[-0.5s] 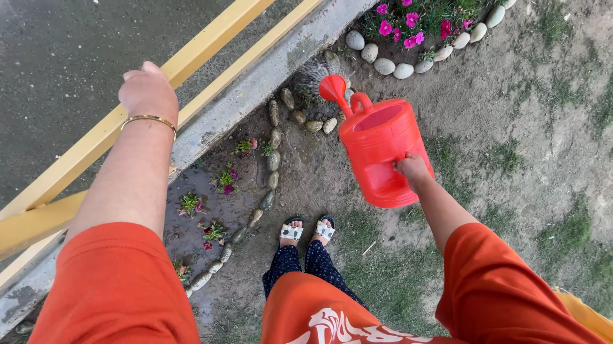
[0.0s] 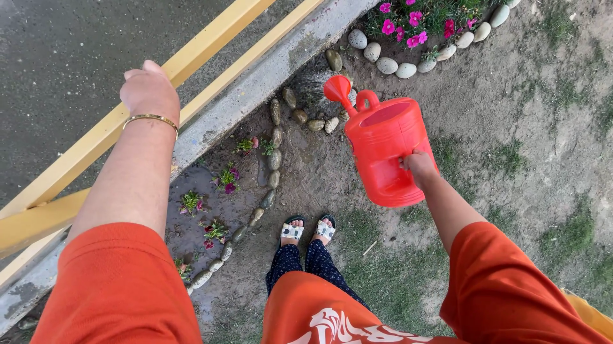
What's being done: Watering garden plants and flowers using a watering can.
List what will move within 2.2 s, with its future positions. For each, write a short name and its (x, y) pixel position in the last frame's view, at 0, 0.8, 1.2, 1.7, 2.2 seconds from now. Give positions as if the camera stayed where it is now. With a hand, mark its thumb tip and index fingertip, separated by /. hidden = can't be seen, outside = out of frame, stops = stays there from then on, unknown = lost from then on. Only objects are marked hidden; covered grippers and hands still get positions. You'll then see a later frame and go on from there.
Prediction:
red plastic watering can: (388, 150) (385, 149) (383, 149) (383, 151) (390, 176)
left hand: (162, 99)/(143, 78) (163, 99)/(141, 79) (164, 104)/(139, 78) (166, 97)/(142, 72) (229, 146)/(219, 130)
right hand: (406, 163)/(402, 157) (402, 160)/(400, 154) (400, 158)/(398, 154) (400, 172)/(395, 162) (403, 216)/(401, 202)

